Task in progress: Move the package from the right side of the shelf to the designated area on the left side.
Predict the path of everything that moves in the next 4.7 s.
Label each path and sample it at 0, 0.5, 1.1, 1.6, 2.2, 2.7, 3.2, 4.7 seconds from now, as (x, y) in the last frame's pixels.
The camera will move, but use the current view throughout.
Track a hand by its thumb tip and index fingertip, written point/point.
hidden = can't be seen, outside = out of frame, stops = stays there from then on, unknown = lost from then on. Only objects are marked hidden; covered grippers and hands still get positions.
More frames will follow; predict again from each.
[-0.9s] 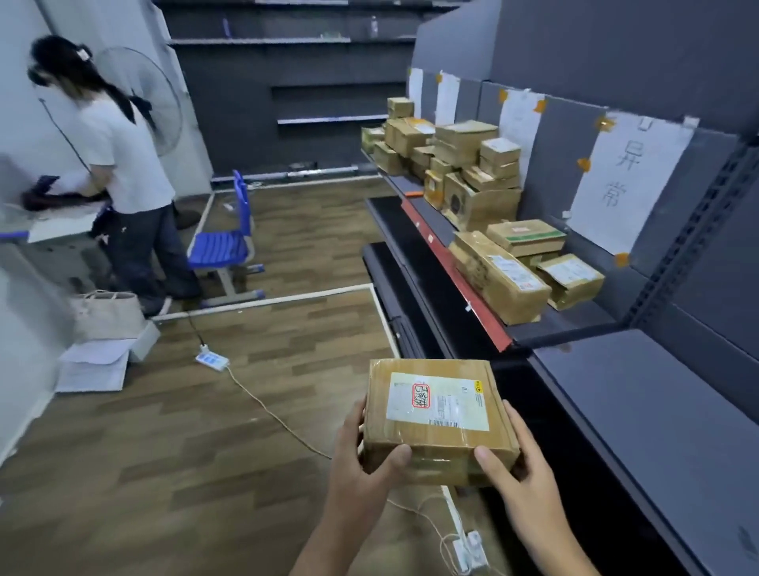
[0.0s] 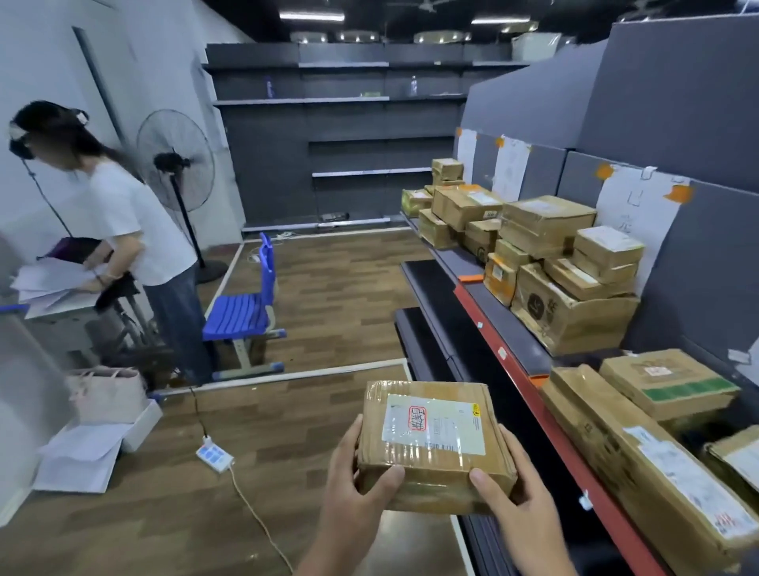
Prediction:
taped cardboard box with red-stamped white label: (434, 443) (414, 336) (381, 269) (448, 232) (546, 176) (592, 187) (599, 189) (584, 196)
left hand: (405, 475)/(369, 414) (392, 355)/(370, 321) (364, 291)/(360, 266) (430, 245)/(431, 227) (536, 188)/(540, 165) (579, 196)/(578, 176) (580, 197)/(589, 178) (560, 200)/(574, 182)
right hand: (472, 484)/(494, 426) (430, 352)/(463, 330) (387, 285)/(422, 274) (457, 249)/(485, 241) (556, 192)/(594, 183) (610, 204)/(646, 199) (611, 201)/(652, 199) (592, 221)/(627, 215)

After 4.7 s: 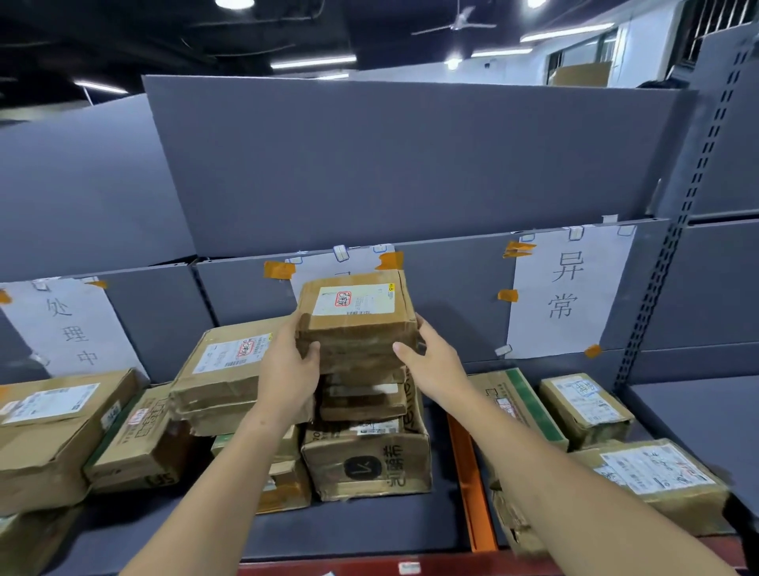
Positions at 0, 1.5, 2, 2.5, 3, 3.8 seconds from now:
taped cardboard box with red-stamped white label: (356, 318) (236, 317) (235, 309) stops
left hand: (315, 340)/(304, 306) (192, 324)/(183, 310) (198, 318)/(188, 302) (205, 320)/(199, 305) (203, 326)/(195, 311) (197, 351)/(189, 329)
right hand: (396, 340)/(408, 310) (278, 317)/(300, 295) (278, 316)/(299, 291) (280, 319)/(303, 291) (286, 323)/(296, 299) (290, 347)/(305, 314)

